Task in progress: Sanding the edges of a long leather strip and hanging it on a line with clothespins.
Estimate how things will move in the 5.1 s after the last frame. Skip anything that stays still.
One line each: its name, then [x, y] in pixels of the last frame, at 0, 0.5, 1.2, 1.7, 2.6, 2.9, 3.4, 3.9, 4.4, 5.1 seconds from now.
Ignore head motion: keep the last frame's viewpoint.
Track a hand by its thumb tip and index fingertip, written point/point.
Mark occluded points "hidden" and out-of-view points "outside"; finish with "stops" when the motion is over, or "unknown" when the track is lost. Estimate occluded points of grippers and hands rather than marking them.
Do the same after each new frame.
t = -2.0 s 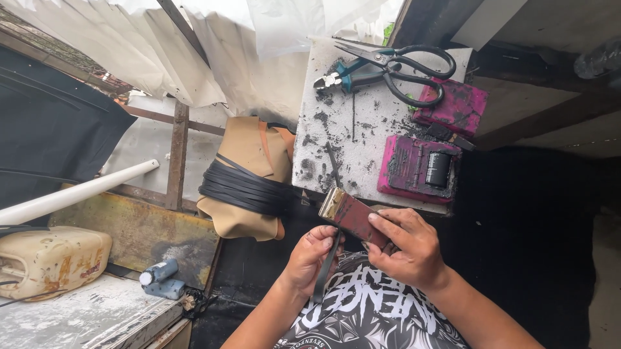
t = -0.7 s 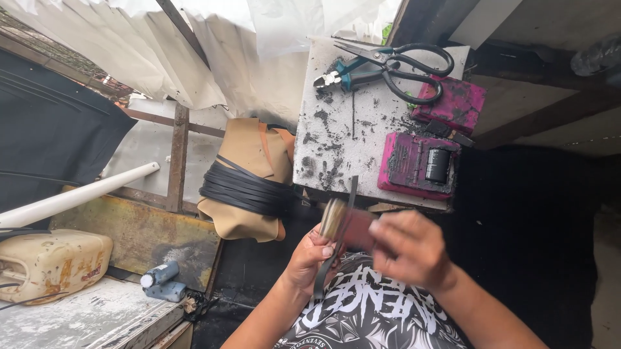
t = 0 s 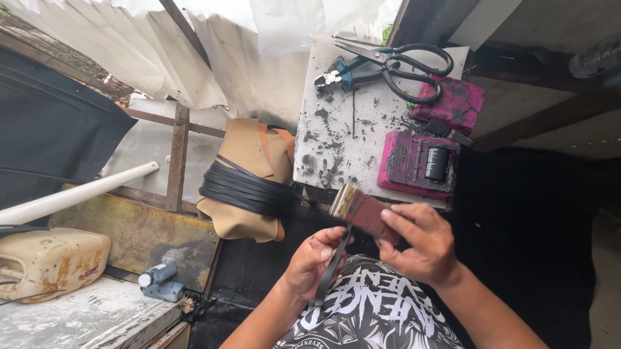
long black leather strip: [336, 258] [345, 230] [338, 268] [336, 246] [324, 213] [383, 282] [376, 220] [400, 175] [384, 132] [428, 138]
reddish-brown sanding block: [366, 213] [338, 265] [379, 194] [423, 68] stops
left hand: [332, 250]/[342, 231] [336, 250]/[345, 224] [326, 283]/[341, 254] [329, 256]/[334, 220] [185, 130]/[149, 120] [390, 296]/[396, 269] [257, 196]/[266, 192] [231, 142]/[239, 130] [294, 127]/[301, 95] [413, 138]/[420, 132]
right hand: [384, 236]/[386, 215] [369, 273]/[368, 253] [405, 221]/[411, 202] [438, 91]/[451, 66] [461, 315]/[458, 330] [397, 299]/[403, 304] [515, 267]/[508, 270] outside [551, 154]/[550, 122] [462, 145]/[452, 135]

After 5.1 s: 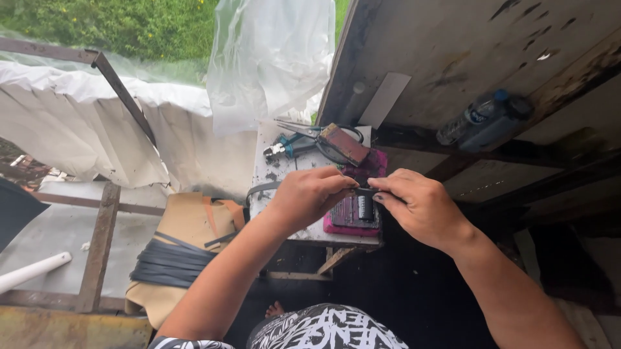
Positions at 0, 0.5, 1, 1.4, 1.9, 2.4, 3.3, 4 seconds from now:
long black leather strip: [357, 189] [309, 177] [344, 192] [349, 197] [346, 199] [360, 201] [379, 202] [407, 210]
left hand: [347, 190]/[351, 186] [269, 171]/[269, 167] [333, 192]/[335, 188] [335, 198]/[336, 196] [331, 200]/[334, 198] [345, 203]/[347, 201] [353, 203]/[357, 200] [357, 206]/[356, 203]
right hand: [379, 192]/[371, 185] [362, 187]/[357, 187] [364, 192]/[358, 192] [370, 196]/[361, 196] [367, 201]/[361, 201] [381, 201]/[377, 204] [420, 203]/[415, 205] [487, 219]/[484, 220]

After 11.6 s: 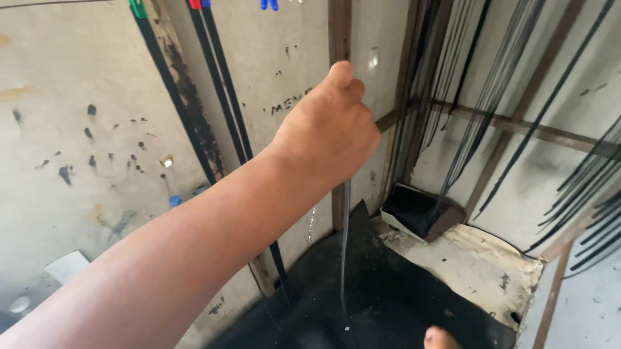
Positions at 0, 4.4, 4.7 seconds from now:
long black leather strip: [344, 242] [560, 96] [575, 86]
right hand: [430, 339]/[429, 333] [605, 45]/[607, 45] outside

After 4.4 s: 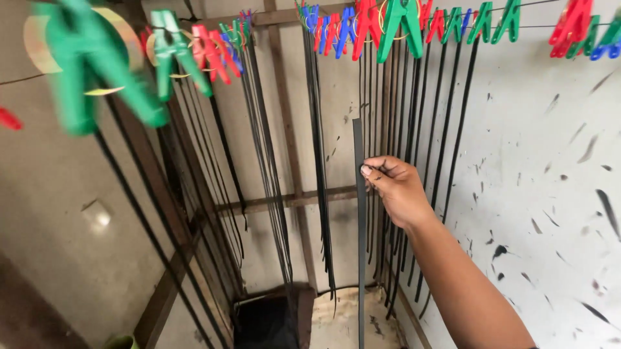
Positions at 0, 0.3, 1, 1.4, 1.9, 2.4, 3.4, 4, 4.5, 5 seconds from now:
long black leather strip: [361, 233] [359, 207] [428, 177] [458, 182] [468, 178] [464, 175] [496, 153] [507, 149] stops
red clothespin: hidden hidden [560, 33] [560, 33] [599, 32] [597, 32] hidden hidden hidden hidden
right hand: [364, 168]/[363, 165] [365, 150]/[363, 144] [439, 138]/[439, 134] [473, 135]/[473, 129] [485, 130]/[484, 125] [482, 128]/[481, 123] [513, 109]/[515, 104] [522, 103]/[523, 96] [523, 101]/[523, 93] [521, 95]/[520, 87]

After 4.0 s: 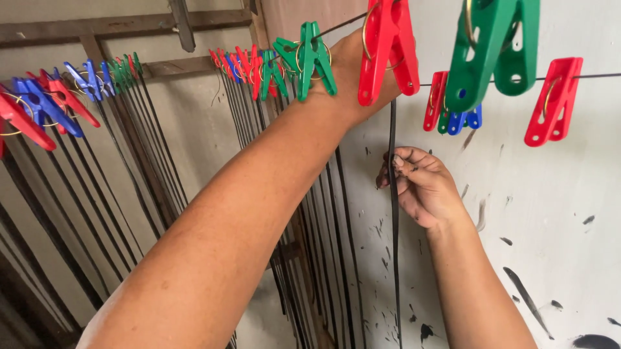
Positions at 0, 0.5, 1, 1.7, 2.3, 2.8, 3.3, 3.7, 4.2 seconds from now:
long black leather strip: [395, 223] [396, 228] [392, 223] [383, 215] [367, 215] [364, 217] [367, 218] [365, 216] [366, 275]
red clothespin: hidden hidden hidden [377, 71] [351, 74] [348, 73] [352, 73] [349, 72] hidden
left hand: [367, 48]/[377, 66] [365, 59]/[384, 73] [399, 72]/[392, 74] [380, 57]/[371, 69] [352, 63]/[351, 62] [347, 59]/[343, 62] [350, 57]/[342, 47] [351, 65]/[337, 76] [367, 133]/[344, 94]
right hand: [396, 163]/[395, 154] [397, 160]/[395, 150] [393, 152]/[390, 143] [396, 160]/[377, 163] [391, 198]/[367, 206] [388, 223]/[361, 234] [396, 230]/[363, 245] [391, 234]/[361, 248] [391, 238]/[362, 254]

